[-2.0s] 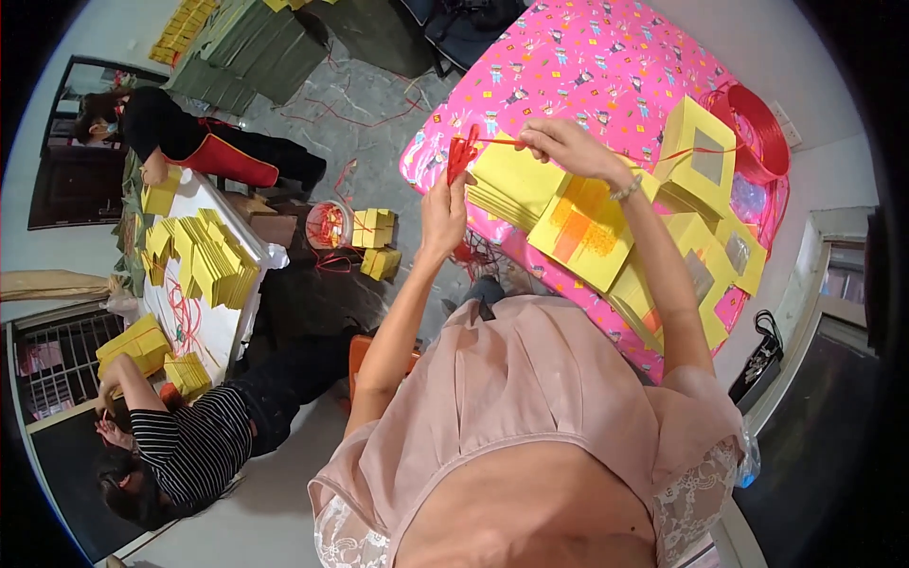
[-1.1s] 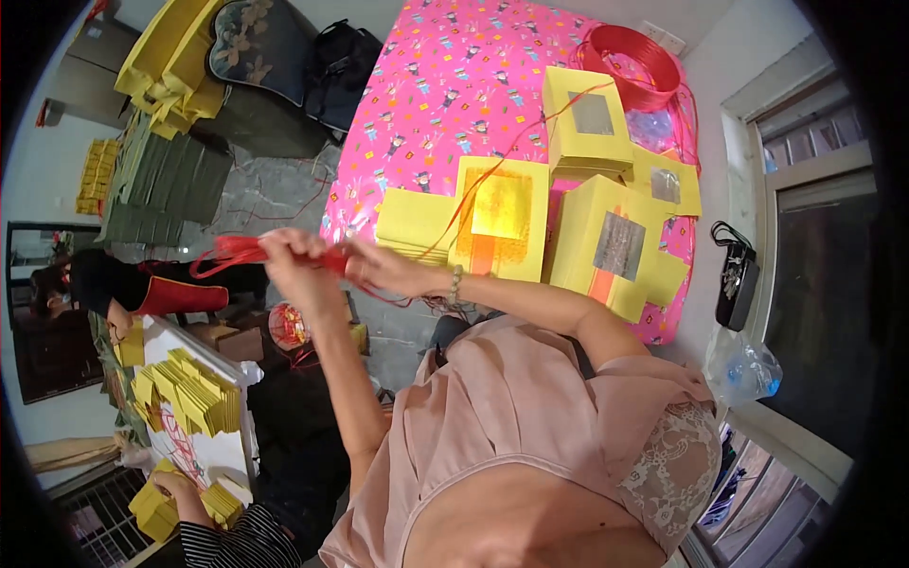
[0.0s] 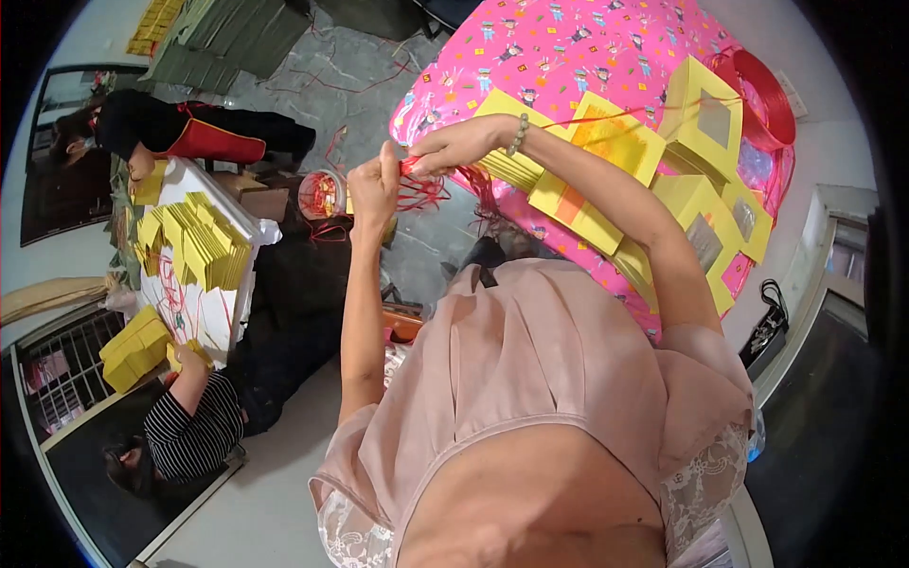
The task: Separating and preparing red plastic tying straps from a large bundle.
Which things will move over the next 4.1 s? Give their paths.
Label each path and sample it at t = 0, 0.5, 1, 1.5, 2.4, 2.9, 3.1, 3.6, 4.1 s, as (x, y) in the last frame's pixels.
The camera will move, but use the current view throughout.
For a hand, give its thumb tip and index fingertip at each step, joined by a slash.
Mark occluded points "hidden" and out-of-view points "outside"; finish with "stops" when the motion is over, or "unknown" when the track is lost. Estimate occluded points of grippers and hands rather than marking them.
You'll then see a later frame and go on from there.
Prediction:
bundle of red plastic tying straps: (412, 166) (403, 167) (398, 174) (398, 184) (413, 173) (417, 170) (412, 174) (426, 201) (395, 210)
left hand: (385, 147)/(387, 172) (317, 188)/(324, 184) (360, 180)/(364, 195) (367, 170)/(379, 173) (370, 158)/(380, 148) (387, 175)/(394, 191) (389, 170)/(395, 180) (444, 145)/(459, 142) (390, 132)/(407, 152)
right hand: (416, 172)/(437, 173) (442, 159)/(459, 164) (442, 168)/(457, 169) (412, 187)/(418, 179) (442, 162)/(446, 146) (476, 142)/(485, 130) (473, 140)/(484, 129) (454, 155)/(459, 142) (460, 83)/(470, 83)

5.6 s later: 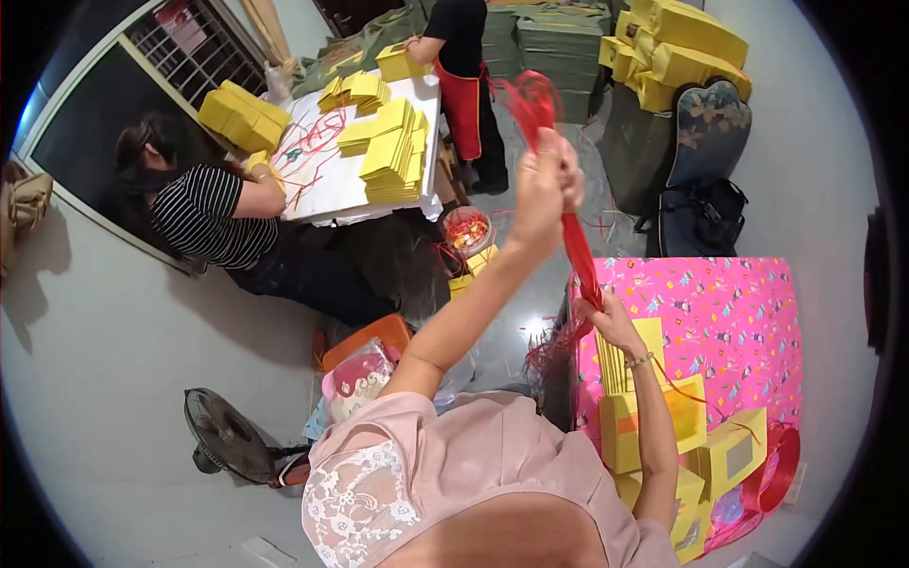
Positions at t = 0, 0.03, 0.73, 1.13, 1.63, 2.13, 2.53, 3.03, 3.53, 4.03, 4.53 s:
bundle of red plastic tying straps: (579, 253) (573, 252) (453, 306) (504, 290) (530, 263) (528, 267) (549, 287) (534, 258) (553, 305) (552, 282) (538, 323)
left hand: (546, 133)/(566, 171) (522, 121)/(546, 159) (275, 288)/(290, 294) (485, 249)/(483, 230) (481, 223)/(471, 237) (487, 208)/(494, 213) (551, 270)/(548, 272) (483, 202)/(476, 212) (576, 276)/(559, 279) (546, 258)/(521, 273) (614, 296)/(597, 318)
right hand: (585, 303)/(583, 301) (585, 306)/(582, 307) (598, 309)/(601, 320) (530, 294)/(539, 302) (567, 290)/(566, 304) (548, 281)/(556, 297) (546, 283)/(552, 307) (570, 305)/(574, 310) (551, 303)/(548, 298) (616, 321)/(621, 320) (594, 324)/(594, 317)

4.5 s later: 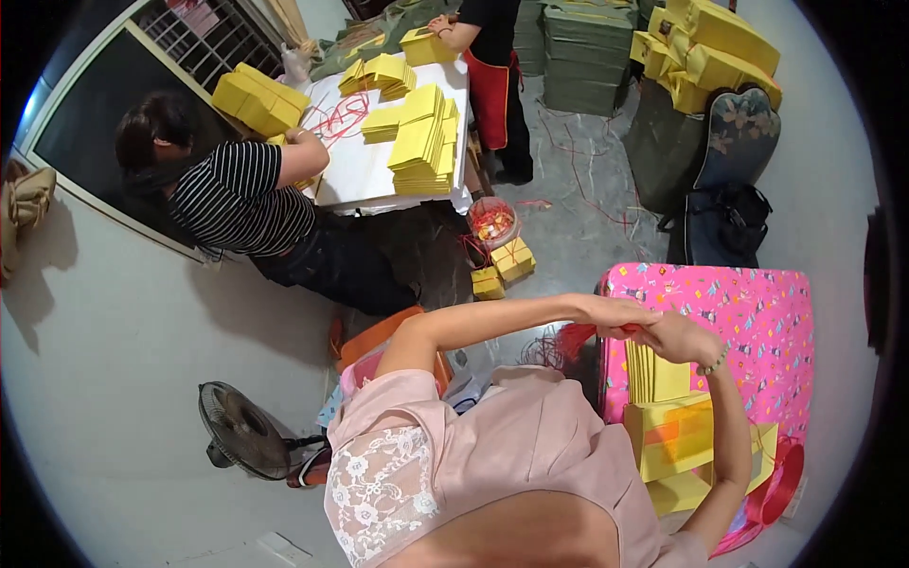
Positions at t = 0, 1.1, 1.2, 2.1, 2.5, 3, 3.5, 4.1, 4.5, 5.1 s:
bundle of red plastic tying straps: (579, 335) (644, 299) (644, 298) (587, 237) (571, 283) (566, 271) (585, 292) (581, 281) (582, 289) (607, 316)
left hand: (657, 314)/(638, 333) (668, 281)/(669, 271) (666, 280)/(668, 268) (407, 69)/(426, 93) (570, 246)/(571, 227) (505, 230)/(493, 237) (592, 279)/(572, 291) (556, 228)/(561, 231) (563, 269)/(546, 277) (637, 297)/(633, 303)
right hand: (635, 339)/(633, 332) (678, 268)/(674, 258) (676, 266)/(673, 255) (648, 322)/(649, 338) (580, 293)/(587, 304) (615, 317)/(614, 323) (586, 302)/(588, 298) (602, 303)/(608, 304) (627, 322)/(632, 321) (632, 316)/(632, 312)

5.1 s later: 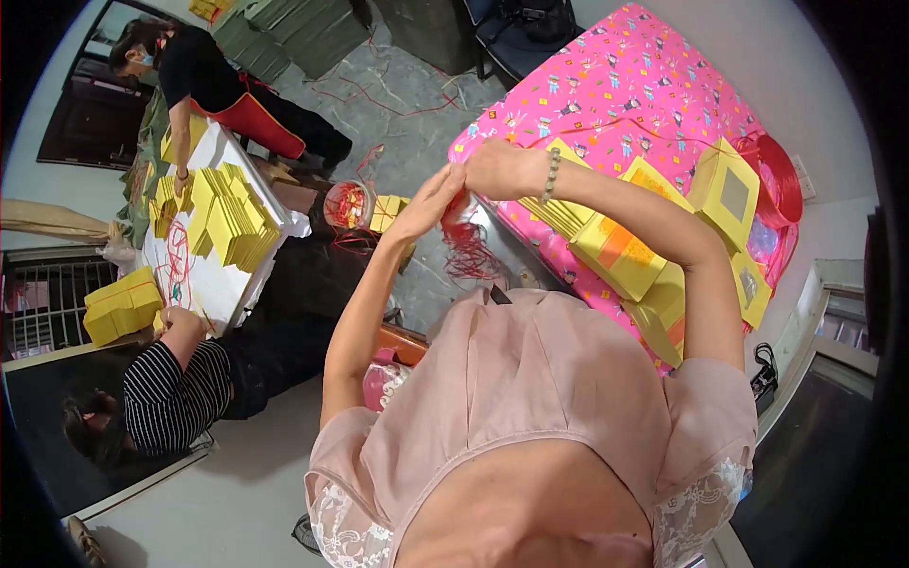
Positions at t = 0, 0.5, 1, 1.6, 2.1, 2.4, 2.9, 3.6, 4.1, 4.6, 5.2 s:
bundle of red plastic tying straps: (454, 210) (436, 214) (467, 187) (341, 220) (412, 224) (435, 215) (397, 230) (409, 238) (417, 234) (392, 214) (440, 195)
left hand: (458, 173)/(467, 177) (447, 163)/(457, 182) (465, 149)/(470, 145) (169, 213)/(185, 214) (404, 245)/(393, 208) (372, 232)/(364, 193) (363, 269)/(362, 262) (395, 252)/(394, 242) (415, 256)/(396, 216) (349, 241)/(350, 232) (420, 209)/(423, 203)
right hand: (478, 187)/(477, 183) (508, 122)/(510, 127) (463, 125)/(450, 134) (470, 208)/(467, 208) (430, 220)/(432, 213) (456, 207)/(458, 203) (443, 219)/(460, 216) (421, 243)/(435, 239) (428, 240)/(443, 232) (469, 205)/(485, 202) (478, 198)/(486, 185)

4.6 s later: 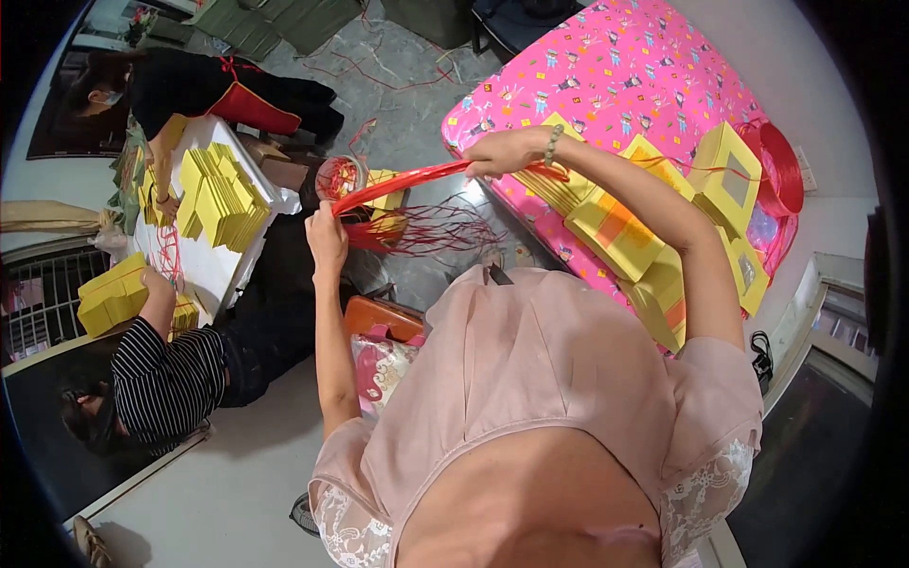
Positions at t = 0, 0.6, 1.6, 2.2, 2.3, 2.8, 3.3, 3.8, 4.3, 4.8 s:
bundle of red plastic tying straps: (384, 187) (433, 168) (454, 174) (419, 113) (396, 124) (374, 218) (392, 200) (411, 205) (416, 201) (423, 220)
left hand: (340, 215)/(340, 207) (413, 182)/(415, 176) (445, 127)/(454, 130) (376, 60)/(395, 76) (310, 49)/(330, 72) (308, 198)/(289, 171) (358, 234)/(361, 228) (411, 219)/(404, 194) (417, 236)/(387, 194) (411, 252)/(407, 240)
right hand: (464, 178)/(481, 175) (473, 171)/(481, 158) (475, 98)/(476, 103) (420, 117)/(405, 101) (411, 161)/(405, 148) (438, 184)/(448, 179) (435, 195)/(459, 185) (411, 219)/(429, 206) (439, 193)/(461, 190) (459, 202)/(480, 192)

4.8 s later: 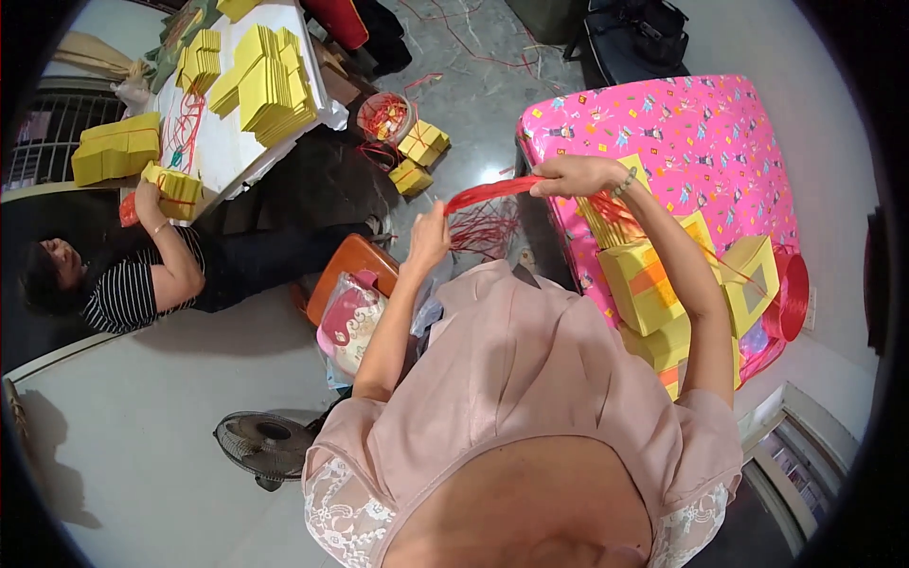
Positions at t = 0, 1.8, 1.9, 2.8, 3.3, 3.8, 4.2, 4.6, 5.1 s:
bundle of red plastic tying straps: (480, 193) (582, 164) (581, 163) (453, 172) (424, 121) (430, 195) (482, 240) (506, 235) (481, 214)
left hand: (450, 218)/(450, 204) (586, 171)/(585, 156) (586, 172)/(581, 156) (361, 115)/(378, 126) (266, 135)/(291, 137) (278, 181)/(293, 199) (400, 220)/(390, 217) (498, 214)/(491, 217) (420, 255)/(419, 262)
right hand: (531, 195)/(549, 194) (615, 109)/(587, 117) (608, 106)/(580, 117) (530, 190)/(535, 198) (492, 112)/(458, 100) (547, 193)/(562, 202) (528, 208)/(545, 214) (506, 245)/(517, 245) (545, 211)/(561, 212)

